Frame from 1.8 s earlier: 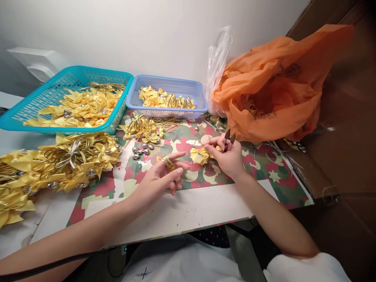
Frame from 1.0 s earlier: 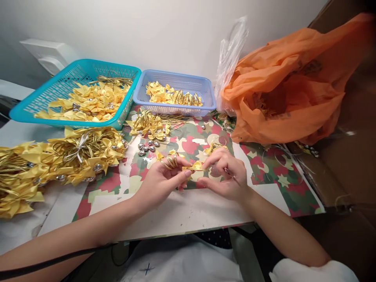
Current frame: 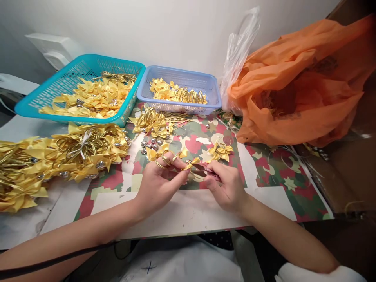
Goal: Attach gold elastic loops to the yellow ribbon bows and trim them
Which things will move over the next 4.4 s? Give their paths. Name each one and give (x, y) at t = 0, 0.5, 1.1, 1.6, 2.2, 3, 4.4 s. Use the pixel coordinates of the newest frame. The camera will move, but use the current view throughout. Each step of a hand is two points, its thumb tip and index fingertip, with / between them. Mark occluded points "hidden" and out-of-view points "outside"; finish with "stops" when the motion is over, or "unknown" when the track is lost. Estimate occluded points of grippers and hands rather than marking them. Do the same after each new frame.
thread snips with pink handle: (207, 172) (205, 169) (206, 167) (207, 168) (214, 178) (242, 167) (240, 174)
bunch of yellow bows with gold loops: (162, 157) (159, 156) (160, 157) (161, 157) (167, 159) (167, 160) (174, 161)
yellow ribbon bow with gold loop: (192, 164) (188, 163) (190, 163) (190, 163) (195, 163) (195, 167) (197, 170)
left hand: (191, 171)/(184, 174) (193, 170)/(181, 173) (193, 170)/(182, 174) (194, 170)/(181, 173) (193, 169)/(193, 165) (194, 171)/(183, 169) (197, 173)/(191, 173)
right hand: (205, 178)/(213, 185) (203, 171)/(211, 181) (203, 170)/(211, 179) (204, 169)/(213, 178) (214, 186)/(217, 184) (213, 172)/(236, 176) (203, 182)/(233, 180)

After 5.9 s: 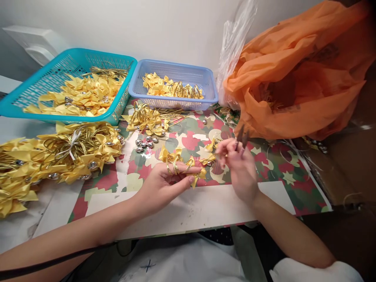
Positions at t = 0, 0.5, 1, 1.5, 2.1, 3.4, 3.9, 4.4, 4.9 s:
thread snips with pink handle: (241, 142) (209, 170) (210, 169) (209, 168) (208, 168) (207, 168) (206, 170) (227, 151) (252, 158)
bunch of yellow bows with gold loops: (172, 161) (170, 159) (169, 159) (169, 159) (169, 159) (169, 159) (170, 159) (165, 157) (172, 159)
yellow ribbon bow with gold loop: (197, 174) (194, 171) (194, 171) (191, 172) (191, 173) (191, 173) (192, 173) (193, 167) (203, 166)
left hand: (195, 179)/(205, 172) (193, 174)/(198, 169) (194, 175)/(198, 168) (195, 175)/(198, 167) (194, 175)/(197, 168) (194, 174)/(196, 168) (194, 174)/(197, 168) (191, 172)/(195, 159) (195, 174)/(198, 162)
right hand: (230, 151)/(232, 161) (207, 172)/(225, 176) (209, 170)/(226, 176) (207, 170)/(224, 174) (207, 169)/(224, 174) (206, 170)/(223, 175) (204, 171)/(221, 175) (209, 162)/(230, 166) (216, 160)/(238, 171)

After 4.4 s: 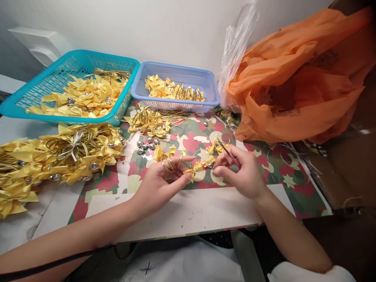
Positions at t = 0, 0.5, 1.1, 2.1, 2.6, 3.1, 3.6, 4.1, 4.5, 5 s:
thread snips with pink handle: (229, 154) (254, 161) (243, 154) (209, 185) (232, 138) (252, 133) (266, 155) (236, 185) (219, 173) (206, 173)
bunch of yellow bows with gold loops: (166, 159) (173, 160) (177, 161) (185, 169) (179, 159) (172, 160) (173, 160) (177, 165) (164, 160) (162, 161)
yellow ribbon bow with gold loop: (194, 169) (205, 168) (203, 175) hidden hidden hidden hidden hidden hidden hidden
yellow ribbon bow with gold loop: hidden hidden hidden hidden (218, 149) (219, 147) (218, 150) (195, 185) (189, 171) (189, 171)
left hand: (192, 175)/(197, 161) (197, 176)/(199, 164) (193, 173)/(200, 170) (203, 187)/(202, 190) (183, 164)/(192, 145) (187, 166)/(190, 161) (192, 169)/(193, 164) (200, 180)/(202, 167) (187, 178)/(194, 186) (185, 176)/(195, 184)
right hand: (211, 164)/(232, 169) (217, 163)/(240, 174) (214, 165)/(234, 174) (193, 181)/(215, 191) (227, 142)/(237, 148) (228, 139)/(249, 149) (229, 149)/(250, 164) (200, 183)/(226, 190) (227, 180)/(227, 183) (203, 176)/(220, 184)

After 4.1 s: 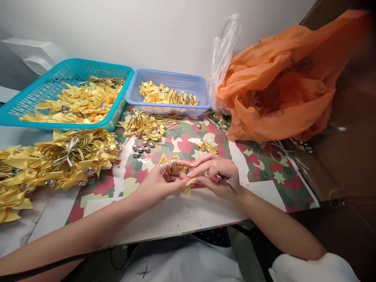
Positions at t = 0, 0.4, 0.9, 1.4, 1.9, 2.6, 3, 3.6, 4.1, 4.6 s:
thread snips with pink handle: (226, 182) (210, 172) (199, 173) (200, 174) (225, 148) (222, 152) (223, 149) (223, 150) (226, 140) (231, 140)
bunch of yellow bows with gold loops: (172, 166) (159, 162) (156, 163) (156, 163) (164, 162) (168, 162) (163, 161) (173, 165) (179, 169) (166, 160)
yellow ribbon bow with gold loop: (189, 184) (183, 171) (183, 172) (184, 171) (182, 167) hidden hidden hidden hidden hidden
yellow ribbon bow with gold loop: hidden hidden hidden (202, 161) (202, 161) (205, 165) (199, 169) (196, 171) hidden hidden
yellow ribbon bow with gold loop: hidden hidden hidden hidden hidden (204, 146) (204, 146) (204, 146) (204, 146) (202, 158)
left hand: (194, 180)/(195, 167) (181, 178)/(188, 185) (179, 176)/(188, 183) (180, 176)/(187, 182) (186, 168)/(173, 170) (184, 168)/(184, 170) (186, 170)/(188, 174) (190, 181)/(190, 173) (187, 173)/(185, 182) (178, 161)/(177, 159)
right hand: (192, 181)/(217, 187) (216, 177)/(219, 181) (196, 176)/(213, 183) (196, 173)/(213, 184) (212, 150)/(228, 159) (202, 160)/(222, 163) (200, 163)/(221, 163) (198, 169)/(219, 167) (213, 148)/(224, 152) (207, 150)/(226, 156)

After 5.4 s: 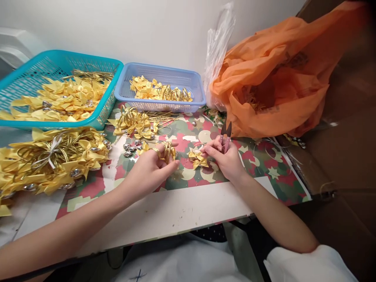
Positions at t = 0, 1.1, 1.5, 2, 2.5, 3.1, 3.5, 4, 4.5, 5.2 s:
thread snips with pink handle: (225, 136) (253, 133) (217, 164) (208, 152) (207, 151) (201, 152) (213, 146) (221, 150) (218, 162) (199, 169)
bunch of yellow bows with gold loops: (164, 152) (181, 159) (171, 159) (173, 162) (167, 162) (169, 161) (163, 147) (174, 166) (173, 167) (162, 164)
yellow ribbon bow with gold loop: (199, 157) (216, 166) (191, 165) (188, 169) hidden hidden hidden hidden hidden hidden
yellow ribbon bow with gold loop: hidden hidden hidden (195, 165) (192, 166) (190, 171) (195, 166) (192, 168) (191, 175) (183, 168)
left hand: (183, 162)/(175, 162) (195, 157)/(187, 167) (188, 158)/(180, 170) (185, 165)/(176, 173) (173, 160)/(173, 162) (173, 164)/(168, 174) (148, 144)/(145, 151) (189, 169)/(190, 155) (196, 178)/(192, 164) (188, 172)/(183, 164)
right hand: (204, 145)/(219, 153) (231, 145)/(242, 151) (198, 165)/(213, 173) (196, 160)/(204, 159) (196, 159)/(211, 160) (190, 166)/(205, 164) (193, 156)/(212, 157) (192, 159)/(212, 163) (189, 163)/(213, 171) (195, 175)/(213, 173)

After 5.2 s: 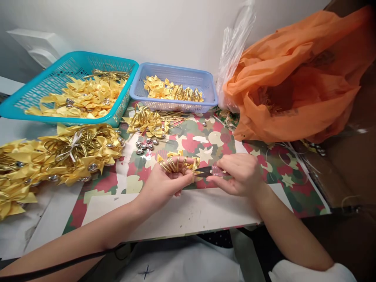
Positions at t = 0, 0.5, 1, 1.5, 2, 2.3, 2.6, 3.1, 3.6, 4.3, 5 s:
thread snips with pink handle: (210, 172) (210, 170) (210, 171) (209, 170) (216, 161) (212, 165) (211, 166) (218, 151) (229, 155) stops
bunch of yellow bows with gold loops: (173, 164) (172, 163) (170, 163) (170, 163) (170, 163) (170, 164) (172, 164) (177, 165) (180, 165) (179, 163) (177, 161)
yellow ribbon bow with gold loop: (193, 169) (194, 168) (194, 167) (194, 168) (192, 165) (193, 168) (194, 168) (193, 180) (196, 177) (198, 170) (211, 158)
left hand: (198, 173)/(193, 165) (197, 175)/(196, 160) (197, 175)/(196, 159) (195, 174)/(196, 160) (194, 177)/(202, 169) (195, 176)/(207, 175) (195, 177)/(208, 176) (200, 175)/(191, 172) (199, 172)/(188, 174) (190, 163)/(184, 166) (185, 165)/(183, 157)
right hand: (205, 177)/(223, 176) (204, 174)/(224, 176) (204, 175)/(224, 177) (205, 173)/(224, 177) (216, 163)/(230, 173) (210, 168)/(228, 177) (208, 167)/(228, 178) (212, 151)/(220, 153) (197, 172)/(197, 163) (198, 171)/(203, 162) (213, 157)/(217, 153)

